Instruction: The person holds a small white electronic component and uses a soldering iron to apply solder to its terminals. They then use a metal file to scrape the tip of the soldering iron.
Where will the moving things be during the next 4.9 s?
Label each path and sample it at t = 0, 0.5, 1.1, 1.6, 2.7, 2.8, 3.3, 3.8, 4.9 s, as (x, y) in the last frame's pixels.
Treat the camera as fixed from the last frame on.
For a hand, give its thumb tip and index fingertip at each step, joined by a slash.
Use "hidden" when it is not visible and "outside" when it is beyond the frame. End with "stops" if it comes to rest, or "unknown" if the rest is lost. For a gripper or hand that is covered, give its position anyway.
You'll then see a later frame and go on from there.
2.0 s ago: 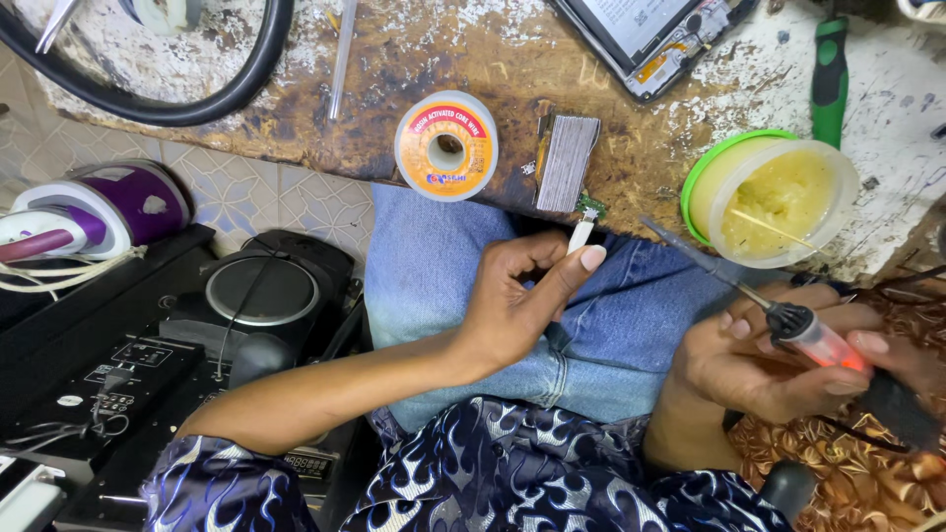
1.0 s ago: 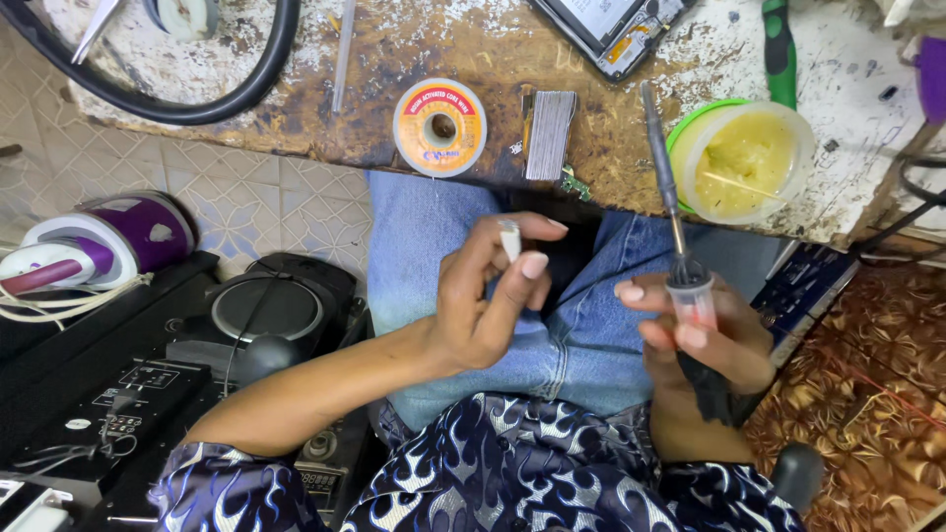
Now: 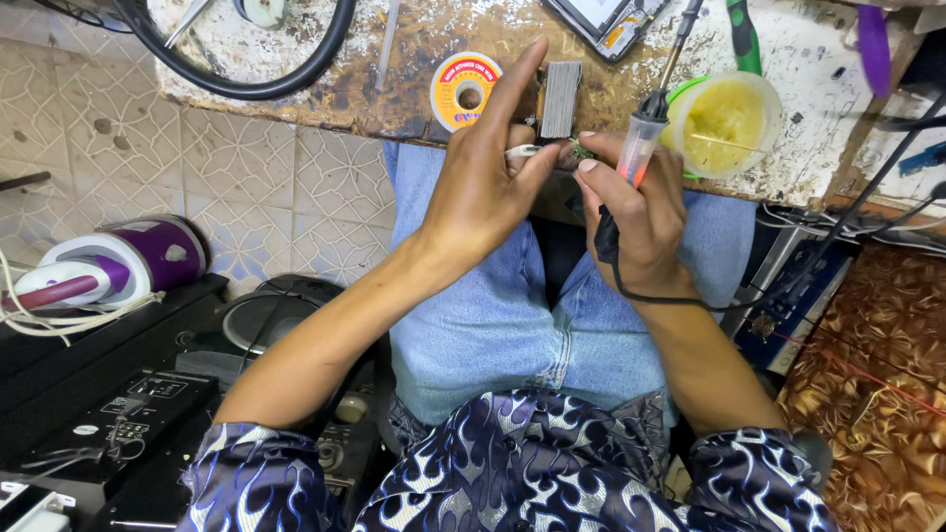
soldering iron: (645, 129) (638, 126) (638, 131) (641, 134) (727, 219) (730, 218) (732, 209) (734, 211) (797, 247)
small white connector plug: (522, 152) (511, 147) (501, 167) (505, 175) (573, 208) (575, 202) (574, 187) (578, 189) (582, 198)
gray laminated metal transformer block: (559, 99) (554, 103) (550, 126) (554, 131) (562, 125) stops
left hand: (559, 154)/(544, 42) (562, 149)/(553, 58) (563, 173)/(555, 88) (562, 175)/(554, 81) (586, 217)/(610, 239) (588, 213)/(610, 235) (586, 194)/(621, 233) (597, 199)/(611, 240) (588, 207)/(607, 260)
right hand: (581, 170)/(588, 166) (576, 167)/(582, 159) (577, 175)/(586, 169) (578, 179)/(589, 171) (646, 268)/(653, 261) (650, 267)/(656, 261) (673, 257)/(685, 255) (671, 258)/(683, 257) (782, 312)/(818, 286)

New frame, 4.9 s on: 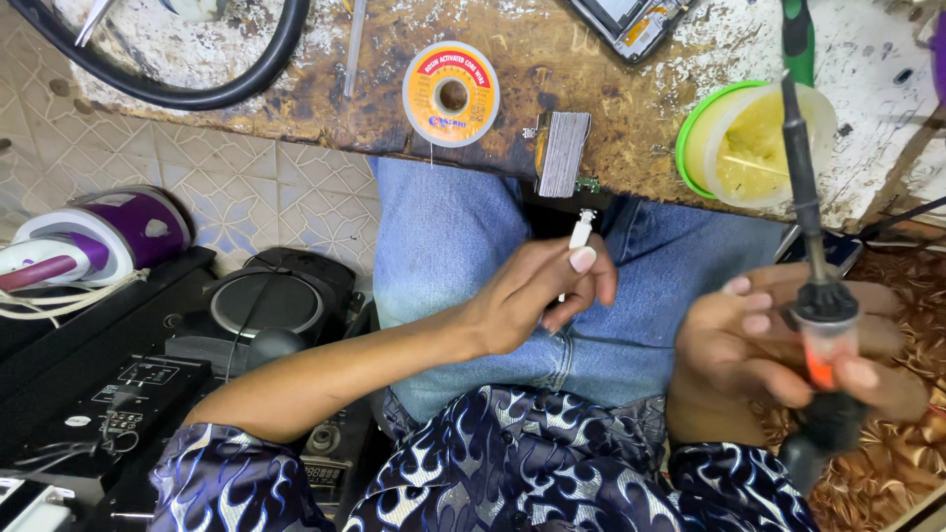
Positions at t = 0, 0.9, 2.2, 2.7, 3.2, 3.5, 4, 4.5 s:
soldering iron: (828, 319) (792, 287) (788, 275) (809, 275) (810, 278) (735, 278) (710, 266) (788, 301)
small white connector plug: (581, 233) (583, 239) (582, 238) (581, 239) (569, 228) (556, 225) (552, 223) (575, 217)
left hand: (587, 252)/(606, 301) (588, 258)/(566, 297) (587, 257)/(564, 297) (588, 256)/(559, 306) (580, 244)/(554, 286) (574, 243)/(548, 285) (550, 241)/(541, 289) (569, 233)/(580, 276)
right hand: (804, 399)/(846, 364) (845, 313)/(815, 299) (851, 296)/(809, 290) (879, 297)/(825, 290) (902, 303)/(853, 295) (773, 289)/(795, 284) (720, 282)/(746, 274) (864, 336)/(832, 313)

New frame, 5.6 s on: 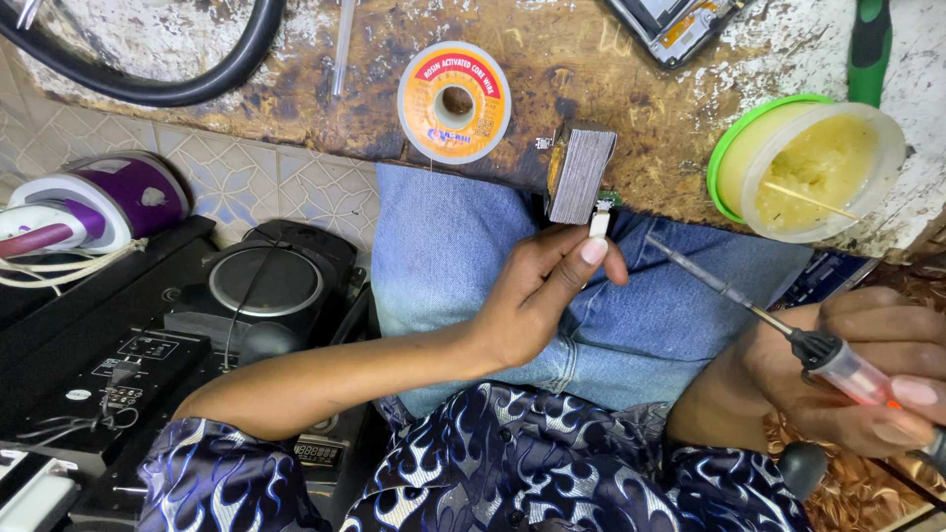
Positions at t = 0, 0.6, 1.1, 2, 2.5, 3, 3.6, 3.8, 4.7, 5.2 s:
soldering iron: (832, 359) (834, 361) (839, 366) (842, 369) (815, 309) (811, 296) (828, 340) (709, 363) (562, 304) (563, 299)
left hand: (598, 244)/(618, 284) (596, 247)/(626, 278) (598, 246)/(617, 282) (604, 241)/(623, 278) (604, 241)/(613, 274) (602, 238)/(607, 279) (599, 241)/(605, 279) (598, 238)/(603, 280) (603, 237)/(600, 276) (601, 237)/(596, 274)
right hand: (895, 402)/(925, 408) (865, 360)/(897, 423) (882, 327)/(887, 425) (906, 398)/(889, 400) (889, 337)/(869, 315) (866, 300)/(893, 338) (879, 336)/(897, 386) (725, 418)/(776, 381) (572, 350)/(564, 349) (566, 339)/(562, 341)

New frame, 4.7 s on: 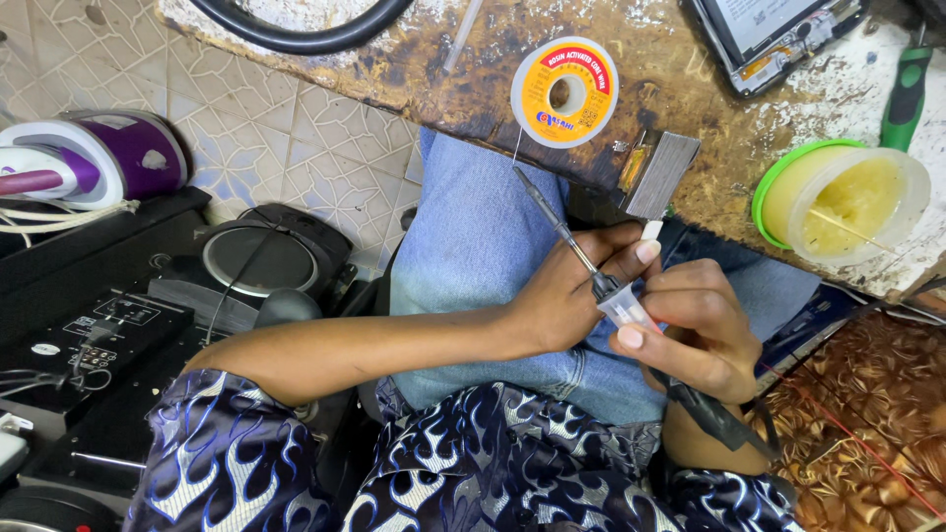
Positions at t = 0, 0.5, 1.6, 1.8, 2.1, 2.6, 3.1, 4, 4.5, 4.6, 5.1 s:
soldering iron: (615, 300) (616, 296) (881, 330) (848, 296) (842, 292) (837, 290) (836, 294) (816, 319) stops
right hand: (621, 343)/(612, 342) (614, 333)/(611, 334) outside/(921, 333) (858, 304)/(922, 318) (824, 301)/(918, 320) (823, 297)/(906, 320) (836, 309)/(913, 329) (881, 348)/(854, 341) (876, 354)/(864, 340) (874, 357)/(868, 340) (882, 358)/(850, 345)

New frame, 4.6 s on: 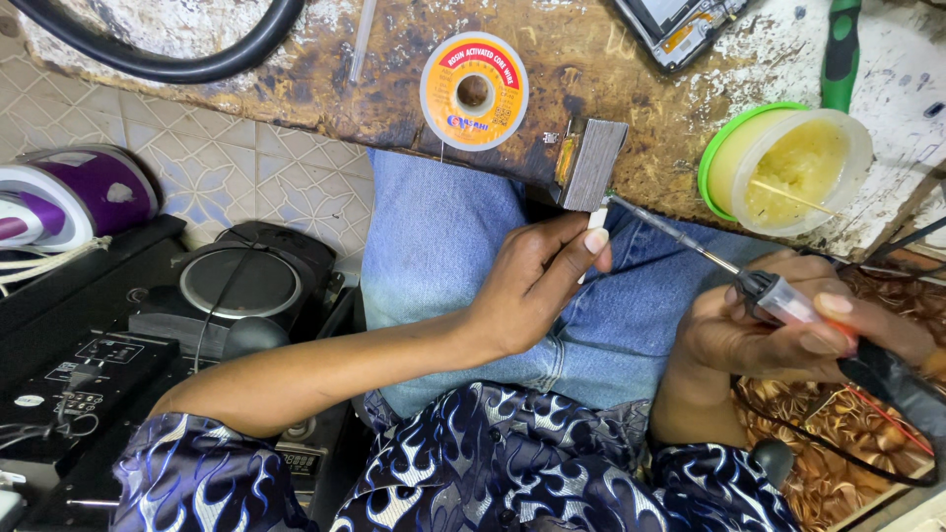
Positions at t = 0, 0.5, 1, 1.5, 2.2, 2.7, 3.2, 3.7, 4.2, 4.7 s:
soldering iron: (773, 294) (775, 293) (773, 294) (820, 320) (768, 261) (735, 266) (750, 271) (720, 294) (679, 307) (785, 296)
small white connector plug: (599, 219) (598, 219) (599, 219) (599, 218) (579, 228) stops
left hand: (599, 233)/(600, 275) (599, 233)/(598, 276) (599, 233)/(598, 275) (600, 236)/(597, 277) (573, 247)/(584, 282) stops
right hand: (828, 328)/(824, 308) (835, 328)/(809, 315) (839, 329)/(800, 313) (891, 376)/(847, 348) (868, 281)/(913, 303) (808, 269)/(800, 301) (829, 297)/(862, 320) (786, 323)/(791, 322) (702, 339)/(751, 322) (850, 297)/(858, 366)

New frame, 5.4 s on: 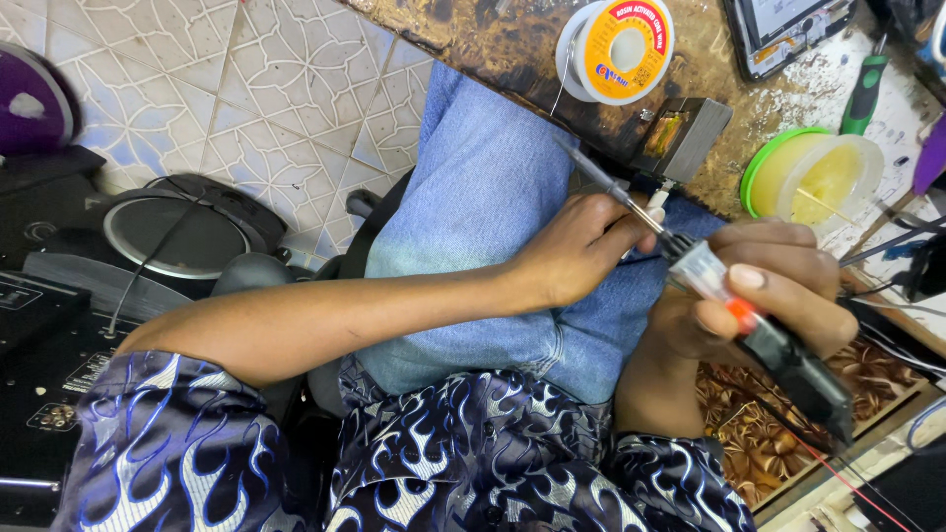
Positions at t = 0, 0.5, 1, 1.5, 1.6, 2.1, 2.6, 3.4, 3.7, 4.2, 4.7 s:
soldering iron: (692, 262) (675, 236) (672, 234) (821, 323) (861, 346) (803, 285) stops
right hand: (719, 309)/(759, 290) (690, 290)/(732, 259) (689, 288)/(731, 258) (884, 397)/(862, 344) (925, 411)/(900, 386) (876, 307)/(875, 316) (880, 312)/(905, 324) (874, 310)/(918, 333) (875, 309)/(916, 330) (880, 316)/(912, 331) (882, 318)/(861, 312)

